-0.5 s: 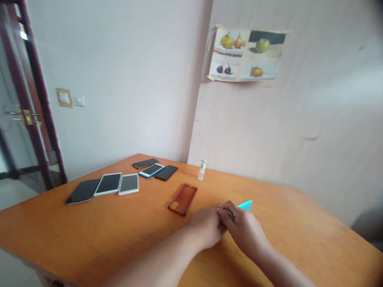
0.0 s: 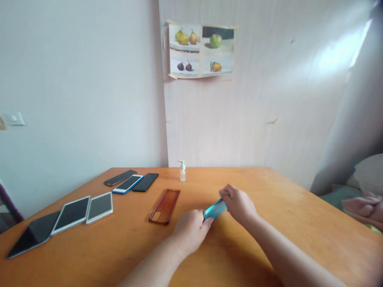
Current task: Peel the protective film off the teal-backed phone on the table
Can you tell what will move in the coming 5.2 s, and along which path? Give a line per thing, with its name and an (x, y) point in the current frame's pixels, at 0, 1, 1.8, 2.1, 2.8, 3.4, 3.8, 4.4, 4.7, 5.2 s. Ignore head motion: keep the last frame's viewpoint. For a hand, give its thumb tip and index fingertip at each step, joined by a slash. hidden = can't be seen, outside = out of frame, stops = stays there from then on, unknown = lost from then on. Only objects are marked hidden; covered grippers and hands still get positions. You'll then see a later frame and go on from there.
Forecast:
small grey cleaning wipe: (223, 194) (226, 194) (228, 195) (230, 194) (231, 193) (231, 193) (223, 194) (210, 203) (227, 187) (222, 189)
right hand: (223, 192)/(225, 200) (227, 193)/(228, 199) (226, 193)/(228, 198) (228, 193)/(230, 197) (230, 190)/(232, 196) (228, 190)/(230, 195) (222, 192)/(223, 198) (209, 201)/(211, 206) (228, 186)/(228, 192) (223, 193)/(222, 194)

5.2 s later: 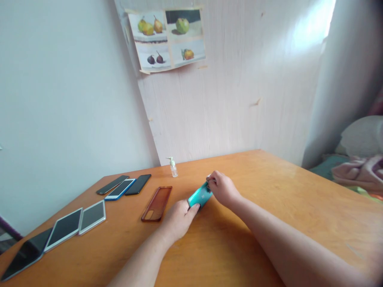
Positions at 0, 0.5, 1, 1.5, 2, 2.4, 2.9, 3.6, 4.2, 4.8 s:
teal-backed phone: (201, 196) (206, 195) (206, 201) (206, 201) (204, 204) (203, 206) (199, 214) (199, 214) (203, 205) (209, 197)
small grey cleaning wipe: (209, 179) (218, 179) (217, 185) (215, 184) (212, 184) (208, 188) (196, 196) (188, 198) (212, 191) hidden
left hand: (199, 206)/(193, 216) (197, 206)/(192, 214) (202, 220)/(197, 211) (202, 217)/(197, 208) (203, 221)/(197, 208) (204, 219)/(197, 206) (196, 205)/(197, 200) (191, 198)/(190, 195) (204, 220)/(192, 198) (199, 223)/(190, 199)
right hand: (211, 182)/(210, 183) (218, 177)/(218, 180) (220, 186)/(218, 184) (220, 186)/(216, 186) (214, 184)/(212, 181) (211, 188)/(208, 187) (197, 199)/(195, 195) (192, 199)/(189, 204) (213, 188)/(213, 190) (196, 214)/(186, 215)

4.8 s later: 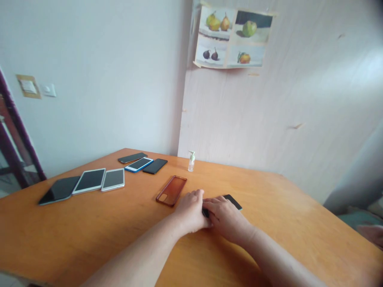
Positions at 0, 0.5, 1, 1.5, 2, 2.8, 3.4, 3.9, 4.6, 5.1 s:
teal-backed phone: (226, 202) (215, 210) (216, 210) (217, 210) (216, 211) (216, 209) (219, 206) stops
small grey cleaning wipe: hidden hidden (226, 195) (224, 196) (222, 197) (210, 204) (208, 208) (214, 207) (210, 216) (218, 220)
left hand: (209, 222)/(205, 197) (213, 226)/(206, 199) (216, 229)/(206, 195) (218, 228)/(207, 197) (217, 227)/(207, 200) (216, 226)/(206, 204) stops
right hand: (210, 213)/(198, 210) (225, 205)/(219, 199) (235, 208)/(224, 196) (235, 209)/(222, 198) (234, 210)/(221, 198) (223, 218)/(206, 207) (222, 220)/(205, 212) (227, 217)/(214, 212) (223, 224)/(211, 228) (223, 221)/(224, 234)

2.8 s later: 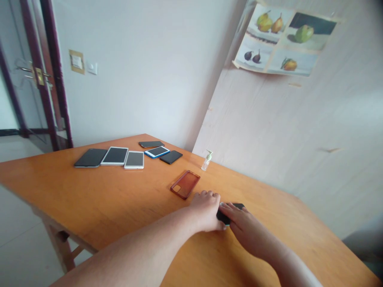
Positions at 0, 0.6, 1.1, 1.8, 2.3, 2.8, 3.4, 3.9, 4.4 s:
small grey cleaning wipe: (222, 206) (221, 210) (226, 210) (223, 217) (230, 224) (240, 218) (239, 213) (245, 213) (236, 215)
right hand: (234, 223)/(217, 208) (234, 225)/(216, 212) (240, 224)/(224, 215) (237, 229)/(222, 229) (236, 226)/(235, 240) (242, 221)/(245, 234) (238, 221)/(238, 224) (242, 218)/(246, 225) (237, 221)/(234, 223)

